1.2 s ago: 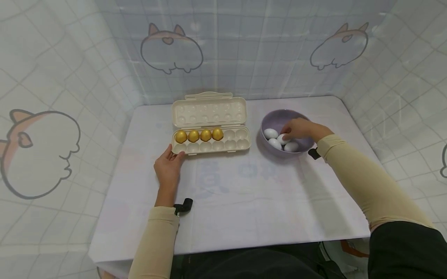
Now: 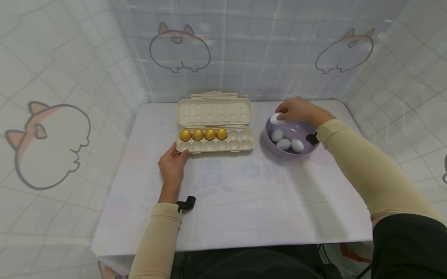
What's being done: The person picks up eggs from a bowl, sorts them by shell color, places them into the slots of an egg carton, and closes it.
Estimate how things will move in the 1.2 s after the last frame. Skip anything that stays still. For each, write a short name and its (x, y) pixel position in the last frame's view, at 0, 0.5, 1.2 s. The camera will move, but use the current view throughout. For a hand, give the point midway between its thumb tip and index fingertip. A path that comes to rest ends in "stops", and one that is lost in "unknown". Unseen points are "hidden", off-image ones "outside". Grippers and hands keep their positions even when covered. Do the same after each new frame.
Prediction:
white egg: (277, 119) (251, 116) (227, 118)
right hand: (271, 115) (245, 114) (220, 117)

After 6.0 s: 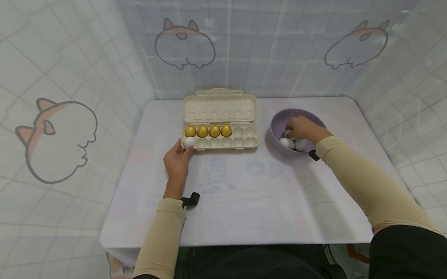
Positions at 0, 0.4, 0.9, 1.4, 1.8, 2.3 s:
white egg: (288, 134) (293, 135) (295, 133) (281, 116) (260, 110) (236, 113)
right hand: (281, 134) (286, 137) (286, 131) (274, 113) (251, 108) (228, 112)

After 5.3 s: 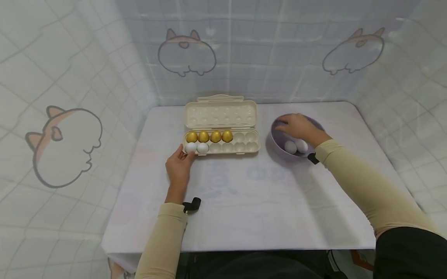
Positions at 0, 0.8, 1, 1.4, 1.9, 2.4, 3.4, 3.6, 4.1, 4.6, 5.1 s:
white egg: (301, 145) (304, 150) (306, 151) (307, 150) (306, 143) (295, 129) (261, 121) (254, 121) (235, 127) (223, 135) (216, 144)

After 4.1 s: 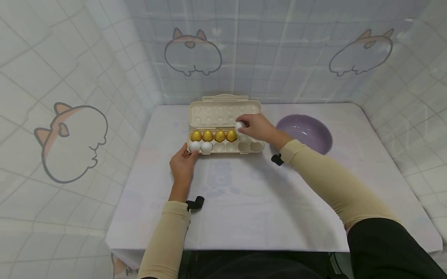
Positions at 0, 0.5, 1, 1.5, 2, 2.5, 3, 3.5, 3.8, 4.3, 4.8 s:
white egg: (240, 127) (227, 135) (220, 144) stops
white egg: (299, 150) (299, 150) (299, 150) (299, 150) (299, 150) (299, 150) (299, 150) (303, 152) (305, 152) (302, 147) (295, 133)
right hand: (231, 126) (217, 135) (211, 144) (211, 148) (218, 137) (250, 121) (285, 136) (290, 148) (292, 151) (289, 145) (282, 129)

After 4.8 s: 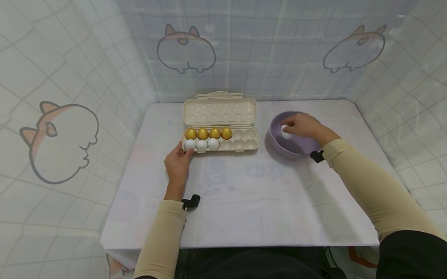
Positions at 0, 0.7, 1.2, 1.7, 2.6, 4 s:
white egg: (287, 131) (272, 120) (255, 123) (243, 128) (231, 139) (227, 144)
right hand: (277, 127) (263, 114) (247, 119) (234, 125) (221, 138) (225, 126)

